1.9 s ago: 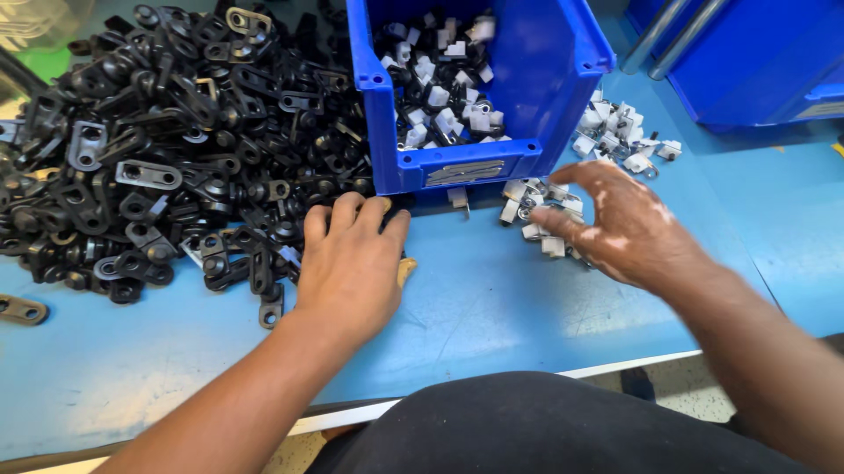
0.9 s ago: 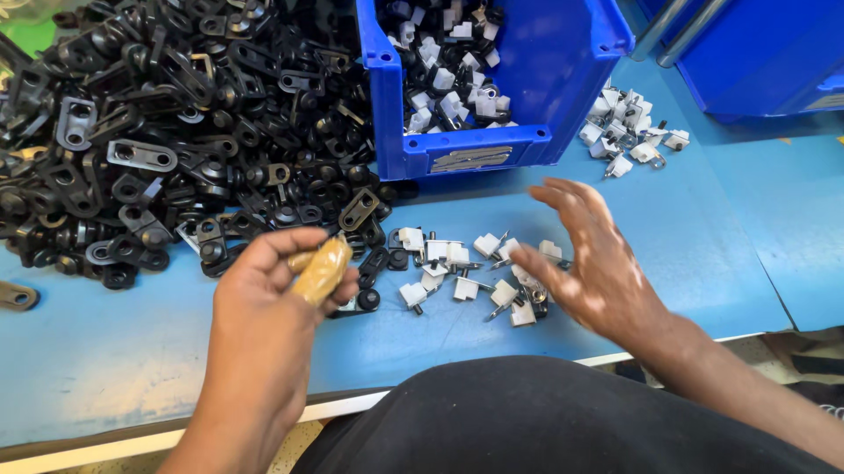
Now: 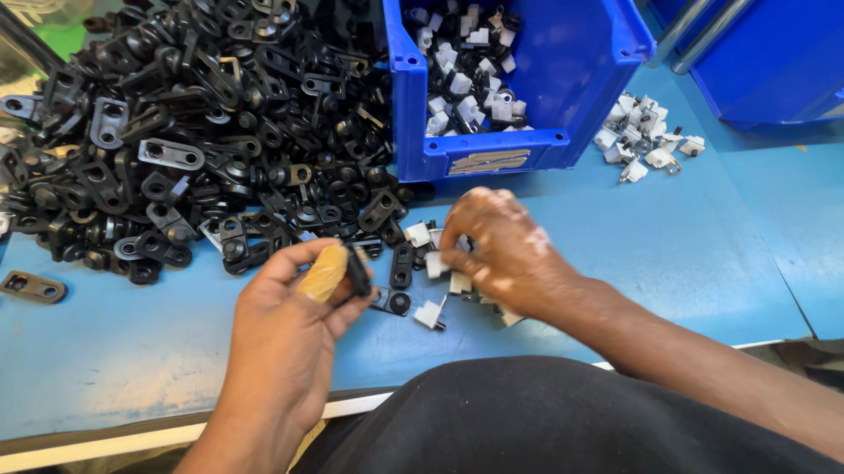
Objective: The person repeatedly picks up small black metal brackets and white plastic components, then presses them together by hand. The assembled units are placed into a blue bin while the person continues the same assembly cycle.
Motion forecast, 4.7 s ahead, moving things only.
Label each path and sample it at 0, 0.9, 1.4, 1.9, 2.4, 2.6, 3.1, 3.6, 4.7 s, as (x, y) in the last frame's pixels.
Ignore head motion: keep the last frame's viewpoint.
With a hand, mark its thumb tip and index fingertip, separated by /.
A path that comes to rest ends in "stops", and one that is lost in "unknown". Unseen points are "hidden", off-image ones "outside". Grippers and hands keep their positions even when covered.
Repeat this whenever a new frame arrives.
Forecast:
black metal bracket: (357, 270) (483, 207) (534, 192) (522, 197) (554, 139) (549, 123) (484, 81) (491, 132) hidden
white plastic component: hidden (531, 162) (536, 130) (553, 133) (622, 87) (635, 88) (566, 116) (525, 147) hidden
white plastic component: hidden hidden hidden hidden (441, 313) (441, 313) (441, 313) (441, 313) (419, 314)
left hand: (335, 265)/(338, 244) (441, 199)/(470, 205) (515, 169)/(520, 116) (558, 86)/(550, 66) (510, 140)/(508, 91) (514, 103)/(508, 53) (508, 67)/(488, 15) (432, 154)/(435, 99) (386, 287)/(380, 263)
right hand: (441, 261)/(453, 255) (539, 187)/(538, 147) (539, 149)/(537, 126) (547, 165)/(571, 100) (590, 144)/(615, 110) (601, 119)/(610, 104) (518, 122)/(537, 78) (493, 203)/(549, 124) (431, 321)/(407, 302)

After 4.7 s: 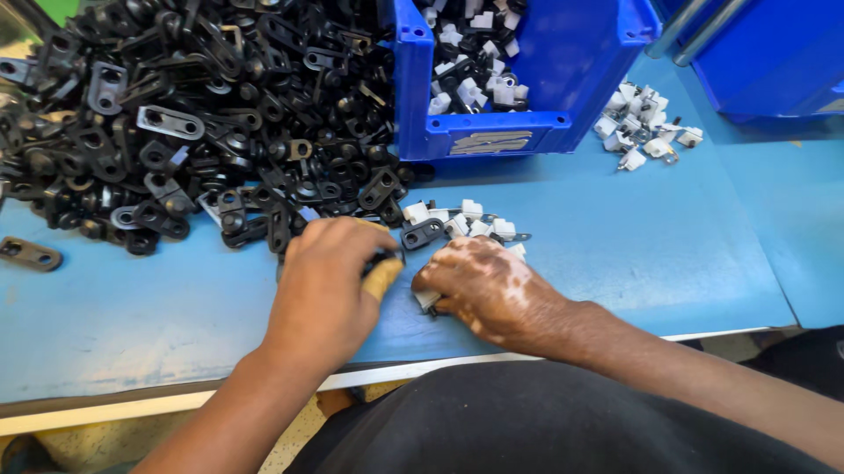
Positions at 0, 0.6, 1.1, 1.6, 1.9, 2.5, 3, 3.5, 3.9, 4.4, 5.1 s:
black metal bracket: (382, 258) (474, 198) (492, 142) (540, 144) (530, 140) (563, 160) (571, 142) (592, 111) (602, 104) (616, 95) (675, 53)
white plastic component: (426, 298) (531, 154) (539, 130) (566, 107) (566, 105) (653, 84) (664, 84) (701, 92) (707, 108) (716, 89) (745, 74)
left hand: (393, 270)/(388, 245) (443, 187)/(461, 185) (460, 129)/(499, 159) (544, 156)/(541, 92) (479, 183)/(477, 125) (543, 123)/(539, 98) (571, 86)/(568, 70) (578, 83)/(565, 27) (546, 130)/(540, 60) (568, 83)/outside outside
right hand: (436, 306)/(413, 286) (534, 154)/(520, 139) (545, 162)/(540, 124) (554, 121)/(554, 103) (564, 153)/(568, 91) (598, 130)/(658, 69) (620, 123)/(678, 85) (618, 117)/(635, 93) (630, 96)/(616, 106) (643, 142)/(698, 82) (620, 159)/(718, 93)

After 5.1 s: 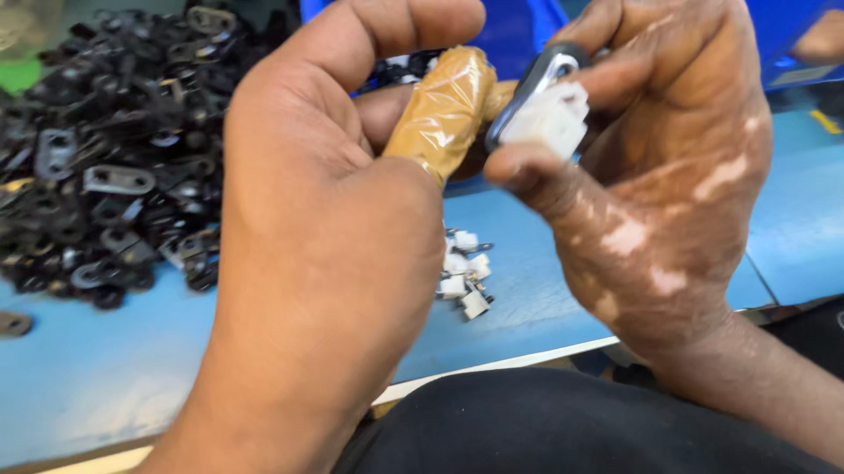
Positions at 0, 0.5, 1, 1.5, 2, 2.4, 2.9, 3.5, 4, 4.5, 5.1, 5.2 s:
black metal bracket: hidden hidden (371, 247) (418, 191) (475, 185) (448, 176) (463, 195) (433, 135) (450, 113) (471, 87) (457, 168) (456, 174)
white plastic component: hidden hidden (428, 236) (451, 150) (473, 118) (467, 127) (497, 117) (502, 93) (578, 94) (497, 118) (464, 206) (475, 180)
left hand: (526, 37)/outside (417, 273)/(392, 249) (346, 241)/(361, 220) (370, 165)/(408, 178) (419, 167)/(422, 167) (420, 132)/(423, 100) (455, 138)/(455, 103) (382, 121)/(379, 101) (475, 74)/outside (459, 17)/outside (416, 240)/(416, 182) (364, 283)/(371, 248)
right hand: (499, 191)/(581, 119) (502, 148)/(505, 99) (438, 250)/(445, 230) (462, 169)/(452, 120) (480, 150)/(468, 110) (457, 157)/(477, 70) (450, 160)/(492, 74) (458, 138)/(506, 96) (516, 86)/(533, 91) (473, 174)/(530, 74) (436, 241)/(445, 176) (478, 235)/(484, 173)

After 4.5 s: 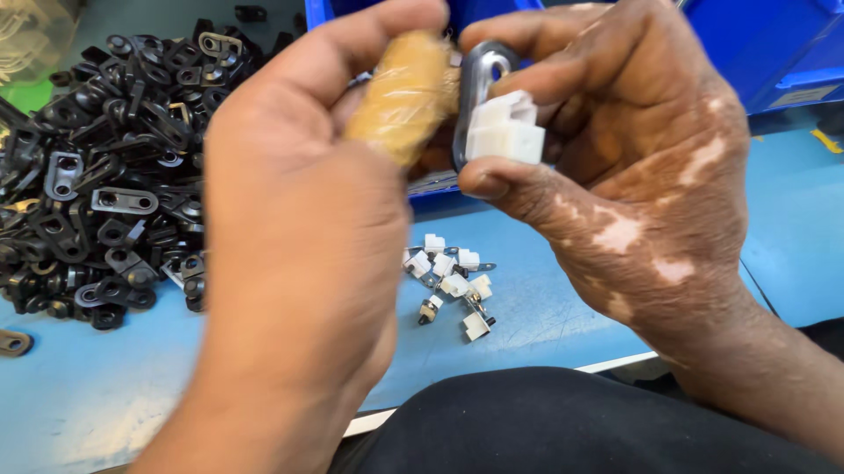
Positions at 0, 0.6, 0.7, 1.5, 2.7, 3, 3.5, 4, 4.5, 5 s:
black metal bracket: (480, 100) (465, 176) (464, 182) hidden hidden hidden hidden hidden hidden hidden
white plastic component: (505, 129) (471, 213) (481, 189) hidden hidden hidden hidden hidden hidden hidden
black metal bracket: hidden hidden hidden (391, 241) (449, 204) (498, 139) (518, 107) (444, 168) (464, 98) hidden
white plastic component: hidden hidden hidden (414, 195) (475, 131) (537, 101) (613, 81) (479, 145) (484, 120) (473, 238)
left hand: (470, 36)/outside (425, 246)/(425, 190) (373, 288)/(380, 254) (360, 235)/(375, 215) (438, 165)/(428, 98) (459, 182)/(446, 118) (495, 81)/(490, 13) (486, 20)/outside (412, 131)/(407, 93) (412, 238)/(400, 166)
right hand: (482, 182)/(536, 88) (444, 247)/(453, 184) (485, 242)/(490, 182) (421, 185)/(410, 175) (448, 173)/(486, 92) (514, 168)/(571, 105) (566, 111)/(566, 95) (439, 169)/(482, 92) (430, 154)/(502, 57) (464, 250)/(466, 196)

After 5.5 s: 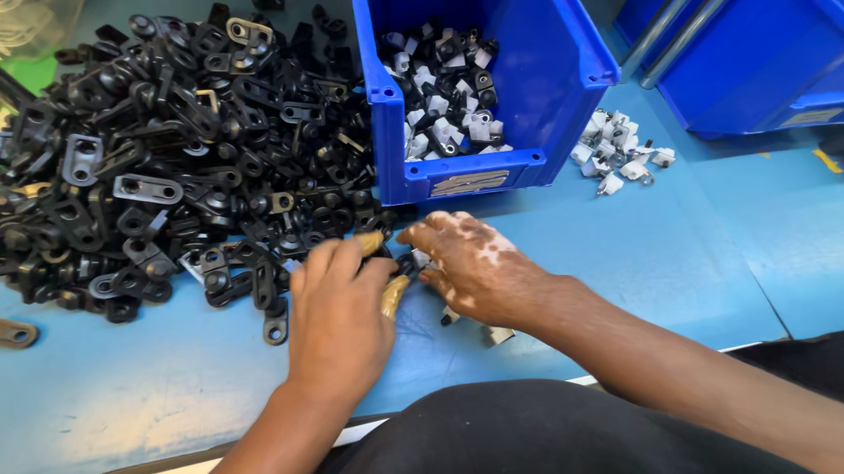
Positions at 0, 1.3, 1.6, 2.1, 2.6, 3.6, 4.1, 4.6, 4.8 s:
black metal bracket: hidden (428, 163) (498, 214) (447, 211) (477, 191) (487, 160) (589, 115) (457, 107) hidden
white plastic component: (419, 259) (481, 177) (483, 142) (487, 151) (521, 134) (525, 150) (597, 149) (476, 108) (476, 108)
left hand: (394, 294)/(390, 271) (399, 201)/(448, 217) (460, 212)/(453, 155) (396, 211)/(419, 165) (433, 230)/(427, 205) (489, 98)/outside (535, 117)/(550, 78) (379, 303)/(369, 280) (374, 245)/(355, 212)
right hand: (416, 277)/(402, 235) (491, 213)/(497, 149) (488, 180)/(477, 135) (466, 217)/(526, 139) (484, 202)/(538, 148) (490, 180)/(524, 96) (572, 224)/(672, 157) (505, 183)/(514, 128) (466, 241)/(466, 218)

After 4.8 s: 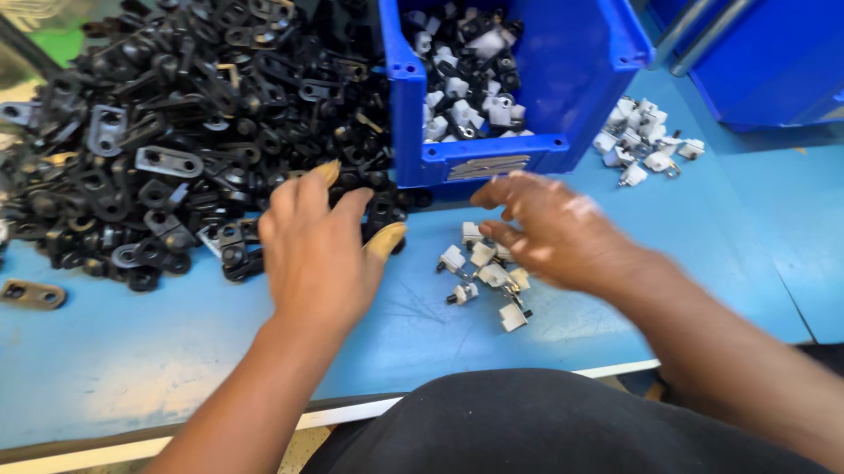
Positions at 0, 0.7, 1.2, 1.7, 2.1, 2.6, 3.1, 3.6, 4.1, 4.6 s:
black metal bracket: hidden (456, 197) (461, 173) (484, 180) (501, 173) (519, 133) (509, 41) (513, 107) (520, 61) hidden
white plastic component: hidden (484, 168) (499, 168) (509, 123) (542, 105) (577, 99) (580, 71) (520, 146) (532, 81) hidden
white plastic component: hidden hidden hidden (460, 275) (460, 275) (460, 275) (460, 275) (460, 275) (460, 275) (433, 279)
left hand: (393, 229)/(375, 195) (426, 187)/(440, 186) (432, 183)/(460, 189) (470, 144)/(466, 71) (469, 191)/(456, 141) (527, 91)/(490, 33) (494, 76)/(461, 2) (505, 67)/(502, 3) (408, 264)/(403, 232) (378, 215)/(374, 197)
right hand: (487, 229)/(487, 205) (481, 205)/(486, 157) (511, 181)/(506, 132) (504, 175)/(550, 102) (522, 163)/(587, 96) (554, 157)/(584, 110) (535, 95)/(544, 62) (501, 201)/(578, 131) (522, 173)/(545, 72) (444, 284)/(448, 264)

